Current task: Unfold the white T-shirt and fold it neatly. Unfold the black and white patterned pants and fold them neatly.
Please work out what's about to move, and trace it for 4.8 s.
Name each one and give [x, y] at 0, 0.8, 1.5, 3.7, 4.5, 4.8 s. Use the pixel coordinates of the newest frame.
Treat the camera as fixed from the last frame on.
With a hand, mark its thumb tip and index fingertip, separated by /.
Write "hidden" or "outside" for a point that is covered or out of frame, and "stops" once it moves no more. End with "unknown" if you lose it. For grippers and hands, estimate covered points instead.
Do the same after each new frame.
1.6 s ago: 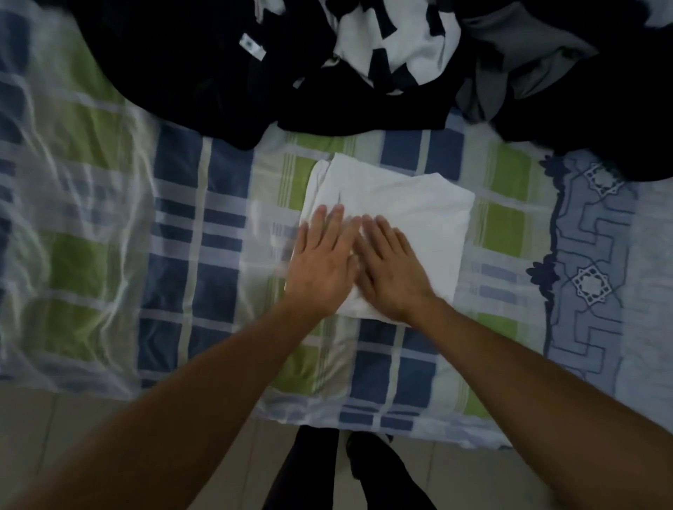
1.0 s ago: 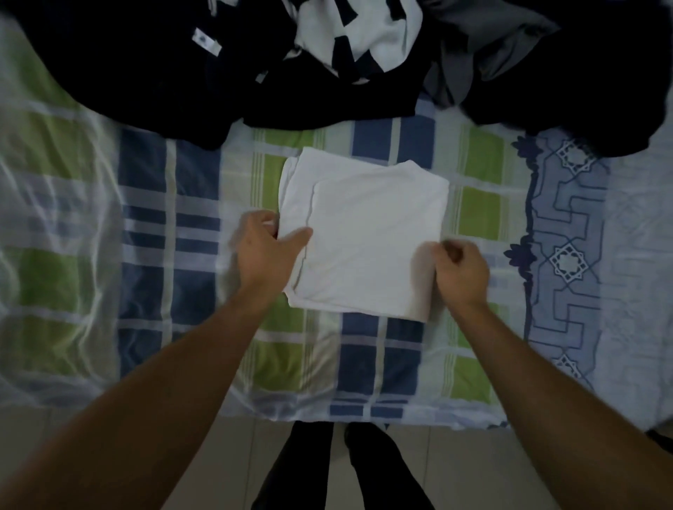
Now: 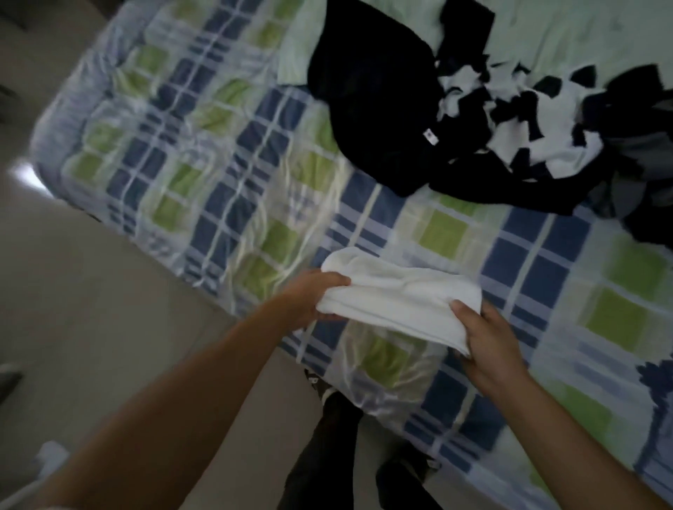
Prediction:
folded white T-shirt: [400, 297] [299, 219] stops
white pants with black hearts: [531, 121] [531, 121] [531, 121] [559, 388] outside outside
left hand: [350, 282]/[346, 282] [253, 234]/[250, 233] [313, 225]/[309, 212] [639, 447]/[636, 452] outside outside
right hand: [451, 303]/[451, 288] [316, 266]/[328, 261] [400, 282]/[402, 280] outside outside outside

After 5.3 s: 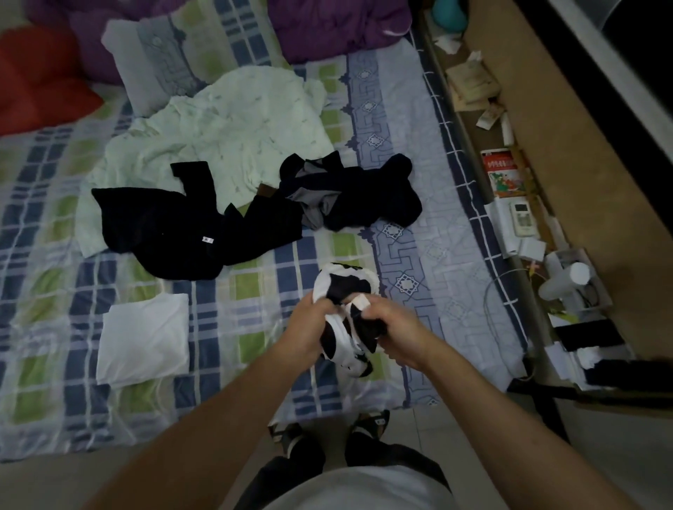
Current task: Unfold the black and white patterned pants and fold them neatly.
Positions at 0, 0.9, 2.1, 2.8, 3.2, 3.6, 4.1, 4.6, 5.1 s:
white pants with black hearts: [346, 315] [348, 303] [305, 330] [347, 301] [346, 305] [358, 298] [348, 281] [355, 247] [347, 240]
left hand: [338, 312]/[344, 294] [326, 277]/[316, 266] [272, 307]/[271, 318] [321, 302]/[331, 295] [311, 321]/[313, 304] [351, 280]/[351, 279] [319, 256]/[314, 256] [270, 165]/[277, 154] [264, 141]/[260, 135]
right hand: [359, 314]/[340, 301] [389, 270]/[384, 264] [325, 298]/[319, 294] [376, 264]/[362, 276] [358, 273]/[351, 279] [371, 265]/[372, 255] [440, 188]/[409, 183] [499, 115]/[478, 126] [458, 144]/[467, 142]

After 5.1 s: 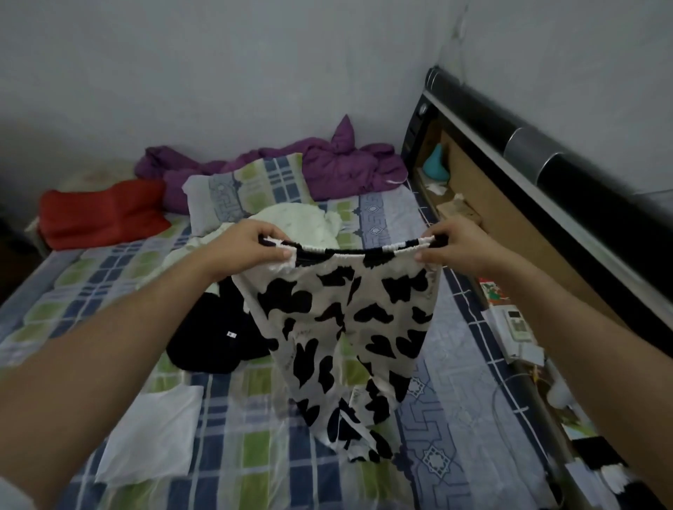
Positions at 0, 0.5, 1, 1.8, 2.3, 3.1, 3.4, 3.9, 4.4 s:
white pants with black hearts: [347, 326] [347, 346] [338, 398] [340, 360] [359, 331] [375, 273] [370, 238] [370, 220] [370, 218]
left hand: [292, 253]/[289, 250] [312, 287]/[310, 298] [346, 313]/[345, 323] [314, 299]/[310, 305] [367, 234]/[361, 243] [366, 121]/[356, 119] [359, 57]/[347, 59] [372, 69]/[361, 70] [380, 80]/[374, 77]
right hand: [416, 257]/[421, 255] [388, 277]/[386, 285] [323, 353]/[319, 343] [333, 301]/[329, 293] [396, 295]/[396, 290] [410, 306]/[417, 308] [416, 292]/[422, 297] [396, 297]/[396, 292] [351, 300]/[367, 299]

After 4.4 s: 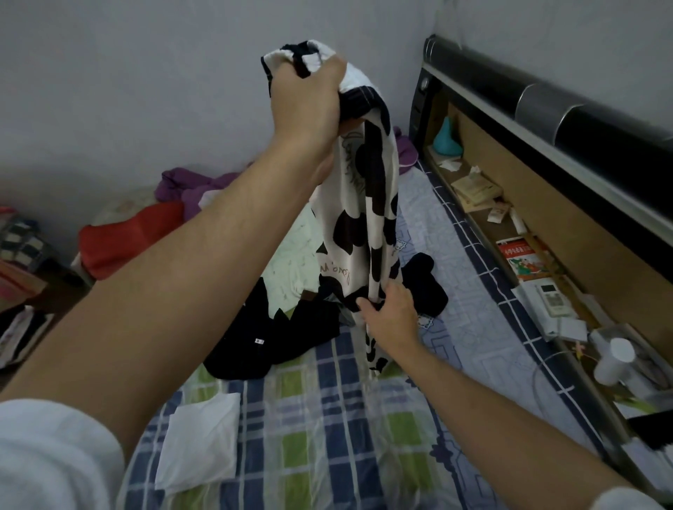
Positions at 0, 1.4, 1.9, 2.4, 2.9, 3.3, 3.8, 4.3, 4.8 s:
white pants with black hearts: [360, 216] [427, 197] [388, 322] [384, 380] [368, 391] [364, 393] [370, 391] [369, 386] [371, 384]
left hand: [338, 72]/[331, 70] [325, 149]/[326, 135] [272, 321]/[278, 301] [262, 448]/[265, 435] [257, 416]/[254, 418] [269, 442]/[261, 438] [283, 440]/[270, 427] [423, 383]/[419, 369] [433, 361]/[424, 341]
right hand: [358, 299]/[374, 297] [524, 223]/[521, 211] [446, 360]/[442, 349] [420, 428]/[414, 416] [402, 427]/[403, 420] [386, 439]/[386, 432] [409, 428]/[405, 428] [506, 352]/[511, 350] [495, 336]/[502, 340]

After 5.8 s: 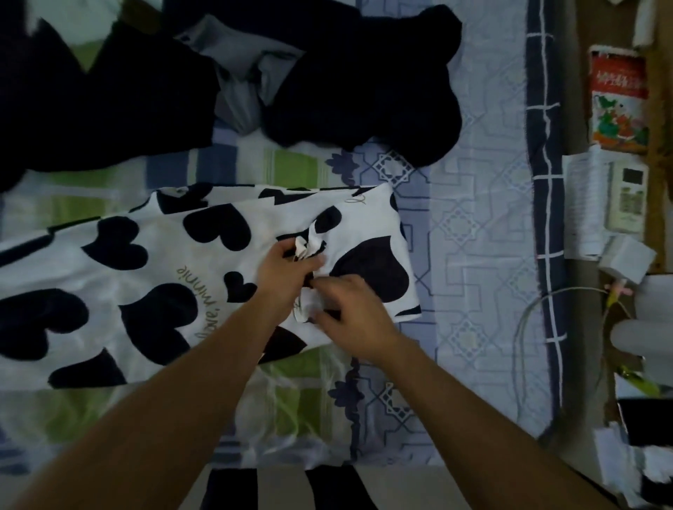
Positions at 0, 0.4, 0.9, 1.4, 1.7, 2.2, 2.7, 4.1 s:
white pants with black hearts: [210, 279] [199, 283] [191, 282] [171, 285] [139, 294] [155, 285] [155, 288] [182, 309]
left hand: [323, 256]/[313, 249] [292, 233]/[302, 243] [309, 291]/[279, 266] [292, 284]/[283, 250] [185, 269]/[214, 266] [154, 303]/[153, 285] [152, 306]/[149, 290] [39, 303]/[73, 295]
right hand: [315, 308]/[312, 285] [361, 234]/[363, 201] [390, 261]/[399, 270] [359, 234]/[348, 243] [211, 255]/[210, 247] [226, 291]/[225, 265] [255, 278]/[274, 262] [124, 315]/[128, 281]

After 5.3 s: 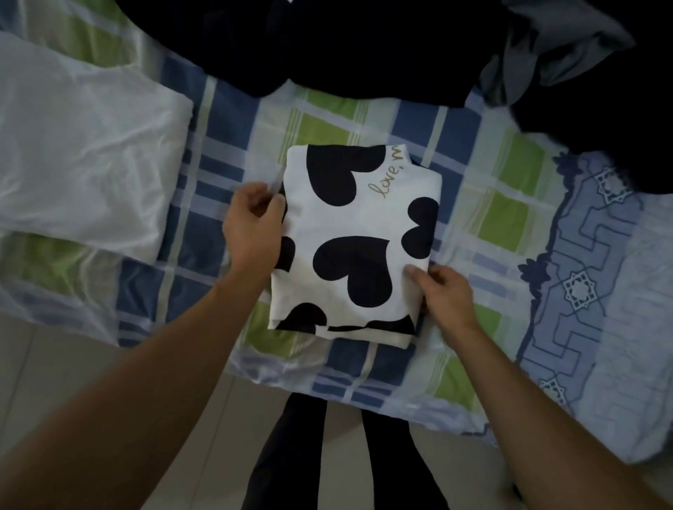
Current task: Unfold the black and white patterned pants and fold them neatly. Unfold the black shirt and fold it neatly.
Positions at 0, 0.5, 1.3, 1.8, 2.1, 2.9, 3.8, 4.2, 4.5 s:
white pants with black hearts: [355, 244] [357, 240] [91, 153] [94, 156] [98, 157] [75, 153] stops
black shirt with white tag: [216, 37] [216, 37] [216, 37] [216, 37] [216, 37] [216, 37] [365, 143] [502, 271] outside
left hand: [278, 198]/[271, 190] [320, 212]/[311, 195] outside [69, 204]/[35, 201] [66, 203]/[35, 201] [256, 115]/[228, 53] [467, 328]/[462, 318] [564, 426]/[559, 395] outside
right hand: [408, 267]/[412, 276] [408, 289]/[402, 283] [151, 102]/[149, 114] [150, 95]/[152, 99] [168, 105]/[168, 107] [397, 197]/[407, 176] [452, 253]/[436, 250] [628, 358]/[609, 338] outside

